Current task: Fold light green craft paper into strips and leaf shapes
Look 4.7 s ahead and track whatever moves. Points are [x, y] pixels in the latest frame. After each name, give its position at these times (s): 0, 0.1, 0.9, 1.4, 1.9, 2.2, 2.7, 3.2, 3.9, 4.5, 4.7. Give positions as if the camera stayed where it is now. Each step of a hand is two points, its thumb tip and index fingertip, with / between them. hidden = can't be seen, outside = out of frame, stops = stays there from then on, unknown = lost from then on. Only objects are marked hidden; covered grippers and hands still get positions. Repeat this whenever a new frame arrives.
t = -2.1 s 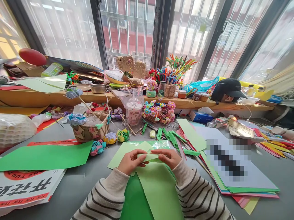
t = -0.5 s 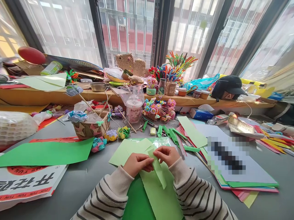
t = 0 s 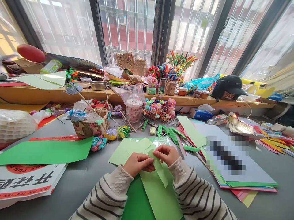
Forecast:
small light green paper piece: [158, 166] [159, 166] [154, 161] [155, 162] [152, 157] [152, 157] [149, 151] [151, 154] [155, 168] [157, 173] [160, 172]
left hand: [155, 160]/[156, 164] [155, 160]/[157, 165] [152, 155]/[151, 161] [152, 156]/[152, 161] [149, 152]/[149, 156] [149, 153]/[149, 157] [145, 148]/[144, 153] [150, 154]/[148, 158] [154, 158]/[152, 162] stops
right hand: [153, 153]/[155, 154] [153, 153]/[155, 155] [152, 156]/[154, 157] [151, 157]/[156, 160] [152, 157]/[154, 160] [152, 157]/[154, 160] [153, 157]/[156, 158] stops

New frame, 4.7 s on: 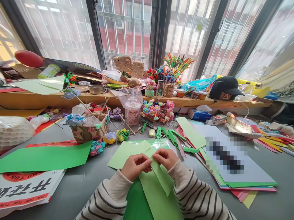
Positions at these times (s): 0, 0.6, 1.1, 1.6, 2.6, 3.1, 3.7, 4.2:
small light green paper piece: [160, 175] [158, 176] [155, 166] [152, 157] [151, 157] [149, 154] [152, 174] [149, 173]
left hand: [153, 161]/[151, 165] [152, 160]/[149, 164] [150, 157]/[147, 161] [151, 157]/[148, 158] [146, 156]/[147, 158] [148, 157]/[146, 156] [152, 162]/[150, 166] [153, 163]/[149, 169]
right hand: [153, 155]/[154, 160] [151, 164]/[152, 167] [152, 162]/[154, 166] [154, 156]/[156, 160] [156, 155]/[154, 157] [158, 149]/[157, 152] [154, 155]/[155, 157] [155, 152]/[158, 157]

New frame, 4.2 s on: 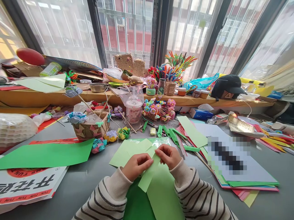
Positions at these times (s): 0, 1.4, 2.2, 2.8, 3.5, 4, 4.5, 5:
small light green paper piece: [150, 171] [162, 148] [156, 161] [153, 165] [154, 167] [151, 169] [152, 171] [151, 172]
left hand: [153, 161]/[150, 167] [149, 155]/[152, 160] [157, 161]/[155, 150] [152, 154]/[152, 154] [150, 152]/[150, 157] [148, 151]/[150, 151] [147, 151]/[149, 154] [148, 151]/[148, 154]
right hand: [156, 151]/[159, 155] [173, 136]/[173, 140] [155, 153]/[157, 147] [156, 151]/[156, 150] [158, 154]/[152, 150] [156, 154]/[151, 152] [155, 157]/[149, 152] [155, 159]/[148, 155]

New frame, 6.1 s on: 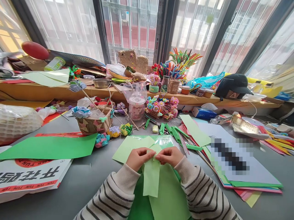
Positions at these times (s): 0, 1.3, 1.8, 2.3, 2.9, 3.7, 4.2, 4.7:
small light green paper piece: [152, 171] [154, 173] [153, 169] [153, 171] [154, 168] [154, 167] [154, 142] [148, 146]
left hand: [156, 153]/[156, 155] [158, 160]/[152, 147] [156, 155]/[149, 143] [155, 152]/[149, 143] [152, 150]/[144, 144] [154, 152]/[146, 143] [150, 144]/[146, 140] [154, 151]/[153, 151]
right hand: [156, 156]/[158, 160] [155, 151]/[157, 158] [157, 154]/[158, 157] [155, 156]/[155, 157] [157, 154]/[157, 157] [155, 152]/[156, 156] [164, 141]/[165, 144] [157, 148]/[160, 152]

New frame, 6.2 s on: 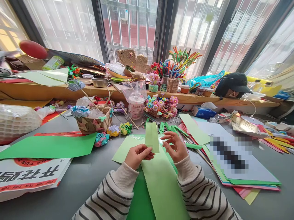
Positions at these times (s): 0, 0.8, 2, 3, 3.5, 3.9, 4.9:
small light green paper piece: [152, 137] [155, 138] [151, 140] [151, 139] [157, 142] stops
left hand: [153, 148]/[151, 153] [156, 153]/[153, 151] [158, 155]/[157, 155] [157, 155]/[157, 155] [159, 158]/[157, 161] [158, 155]/[157, 159] [157, 156]/[155, 159]
right hand: [164, 143]/[163, 136] [158, 150]/[157, 151] [156, 150]/[156, 152] [156, 149]/[157, 153] [154, 152]/[156, 155] [156, 148]/[159, 154] [159, 153]/[160, 157]

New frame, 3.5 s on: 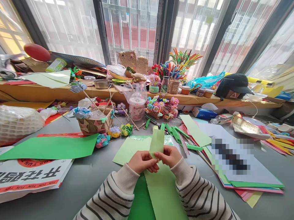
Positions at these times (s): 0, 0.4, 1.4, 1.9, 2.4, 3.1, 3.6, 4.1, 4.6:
small light green paper piece: [157, 144] [159, 141] [157, 142] [161, 144] [165, 141] [158, 147] [156, 153] [156, 163] [154, 164]
left hand: [159, 159]/[157, 163] [159, 157]/[157, 160] [157, 157]/[156, 160] [158, 159]/[156, 163] [156, 153]/[156, 156] [157, 155]/[156, 153] [156, 154]/[156, 154] [155, 150]/[150, 157] [153, 149]/[150, 156]
right hand: [154, 153]/[156, 156] [156, 149]/[159, 156] [159, 154]/[160, 158] [156, 155]/[157, 158] [159, 148]/[161, 153] [156, 153]/[154, 154] [160, 147]/[160, 148] [158, 149]/[158, 147] [159, 153]/[153, 149]

